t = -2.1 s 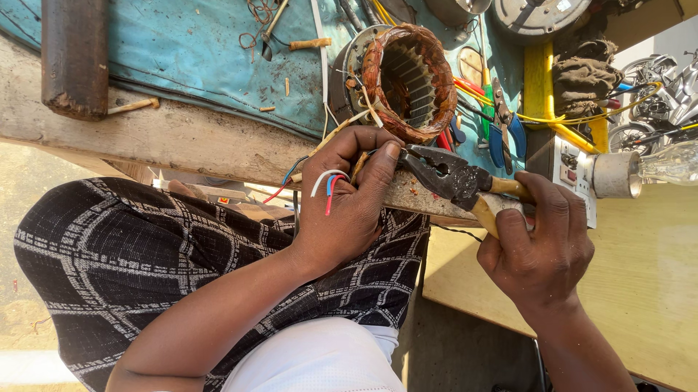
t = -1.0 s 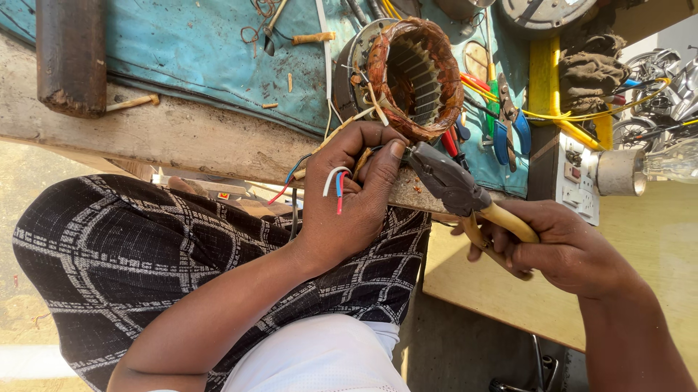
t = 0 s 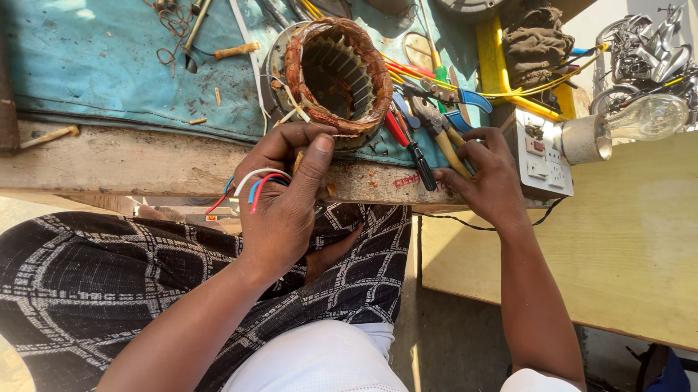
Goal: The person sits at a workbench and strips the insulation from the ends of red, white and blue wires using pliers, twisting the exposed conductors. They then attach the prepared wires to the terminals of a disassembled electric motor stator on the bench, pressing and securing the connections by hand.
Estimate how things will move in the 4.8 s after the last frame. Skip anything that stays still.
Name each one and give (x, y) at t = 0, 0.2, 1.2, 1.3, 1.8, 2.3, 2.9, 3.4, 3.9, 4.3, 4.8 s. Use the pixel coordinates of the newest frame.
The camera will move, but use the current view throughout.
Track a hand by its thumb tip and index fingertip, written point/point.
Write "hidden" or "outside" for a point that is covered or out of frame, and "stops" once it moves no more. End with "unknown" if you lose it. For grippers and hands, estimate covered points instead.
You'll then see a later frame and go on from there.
red-handled wire stripper: (395, 96) (395, 96) (404, 67) (415, 67) (492, 7) (536, 107) (361, 209) (359, 188) stops
black cable with red, white and blue wires: (261, 182) (266, 183) (262, 189) (265, 188) (264, 185) (271, 184) (278, 181) (284, 181) (289, 185) stops
tan insulating sleeve: (298, 162) (300, 164) hidden hidden hidden (305, 167) (309, 166) (314, 166) stops
left hand: (326, 143)/(331, 136) (329, 146)/(335, 136) (321, 152)/(333, 146) (317, 151)/(334, 144) (327, 149)/(333, 139) (336, 147)/(340, 139) (343, 148)/(347, 140) (349, 145)/(353, 140) stops
right hand: (436, 175)/(460, 158) (440, 165)/(463, 154) (422, 95)/(418, 81) (440, 85)/(434, 73) (499, 28)/(486, 21) (563, 160)/(528, 160) (360, 252)/(360, 166) (362, 229)/(355, 159) (356, 232)/(351, 173) (358, 229)/(351, 162) (350, 224)/(347, 171)

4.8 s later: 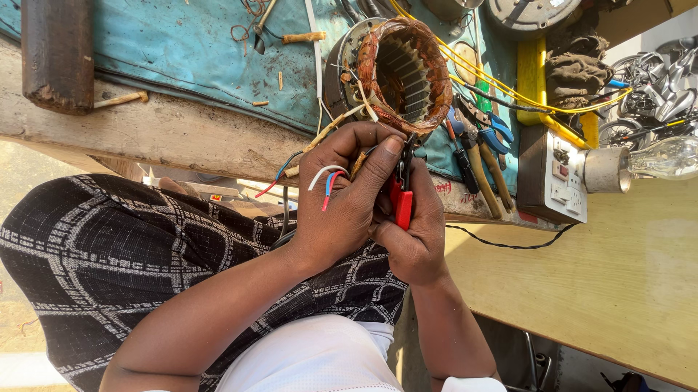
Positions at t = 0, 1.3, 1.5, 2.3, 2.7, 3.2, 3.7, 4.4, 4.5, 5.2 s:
red-handled wire stripper: (401, 188) (400, 192) (401, 193) (469, 95) stops
black cable with red, white and blue wires: (330, 177) (333, 180) (332, 182) (331, 183) (337, 198) (350, 201) (342, 217) (388, 240) (392, 239) (417, 248)
tan insulating sleeve: (358, 163) (360, 165) (360, 167) hidden hidden hidden (378, 185) (403, 153) (403, 149) (394, 133)
left hand: (395, 145)/(399, 141) (395, 148)/(397, 141) (395, 150)/(399, 142) (373, 148)/(385, 143) (379, 160)/(384, 144) (385, 163)/(391, 141) (357, 182)/(375, 136) (404, 226)/(387, 159) (409, 228)/(392, 163) (448, 249)/(426, 193)
right hand: (378, 223)/(383, 170) (377, 227)/(387, 169) (373, 222)/(382, 179) (459, 99)/(492, 66) (399, 170)/(411, 149) (398, 156)/(405, 129) (382, 197)/(397, 171) (411, 163)/(406, 155) (414, 157)/(408, 149) (416, 138)/(414, 133)

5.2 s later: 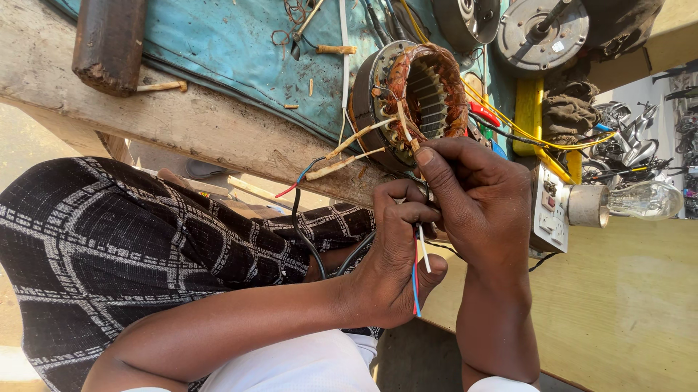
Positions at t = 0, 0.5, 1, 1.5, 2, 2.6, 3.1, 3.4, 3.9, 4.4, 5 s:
black cable with red, white and blue wires: (419, 261) (423, 260) (421, 255) (405, 217) (370, 188) (384, 172) (400, 185) (392, 190) (340, 207) (335, 214) (325, 221)
tan insulating sleeve: (417, 149) (412, 148) (410, 125) (436, 132) stops
left hand: (449, 265)/(430, 210) (455, 265)/(438, 210) (455, 261)/(438, 206) (417, 203)/(434, 186) (392, 185)/(401, 164) (390, 173)/(388, 160) (393, 180)/(393, 172) (398, 186)/(387, 175) (343, 216)/(313, 182) (328, 216)/(324, 201) (317, 216)/(328, 197)
right hand: (426, 156)/(423, 152) (429, 156)/(422, 153) (430, 143)/(432, 136) (483, 171)/(481, 164) (372, 220)/(384, 203) (381, 214)/(395, 201) (408, 185)/(418, 179) (412, 188)/(421, 183) (368, 199)/(376, 192) (365, 208)/(372, 199) (353, 226)/(361, 211)

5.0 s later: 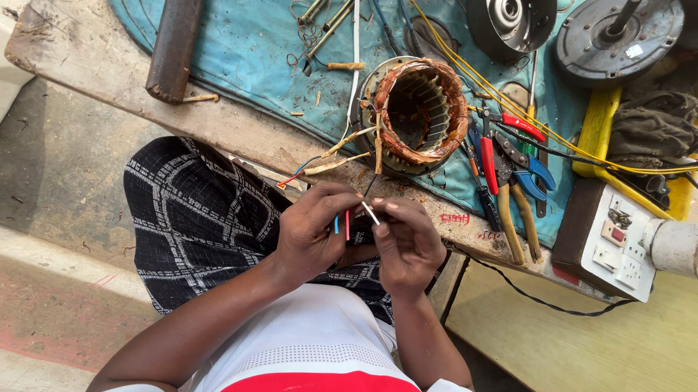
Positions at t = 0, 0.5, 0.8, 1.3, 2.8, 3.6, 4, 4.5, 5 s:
black cable with red, white and blue wires: (350, 216) (325, 210) (309, 188) (344, 155) outside stops
left hand: (349, 211)/(357, 195) (350, 205)/(347, 196) (343, 185)/(339, 175) (352, 154)/(343, 144) (326, 155)/(311, 132) (359, 107)/(343, 64) (348, 95)/(344, 60) (353, 102)/(347, 74) (332, 89)/(316, 60)
right hand: (383, 225)/(391, 213) (324, 230)/(334, 211) (323, 239)/(320, 226) (525, 263)/(523, 261) (555, 62)/(562, 79) (491, 185)/(498, 188) (483, 192)/(490, 194) (470, 195)/(476, 196) (460, 209)/(463, 210)

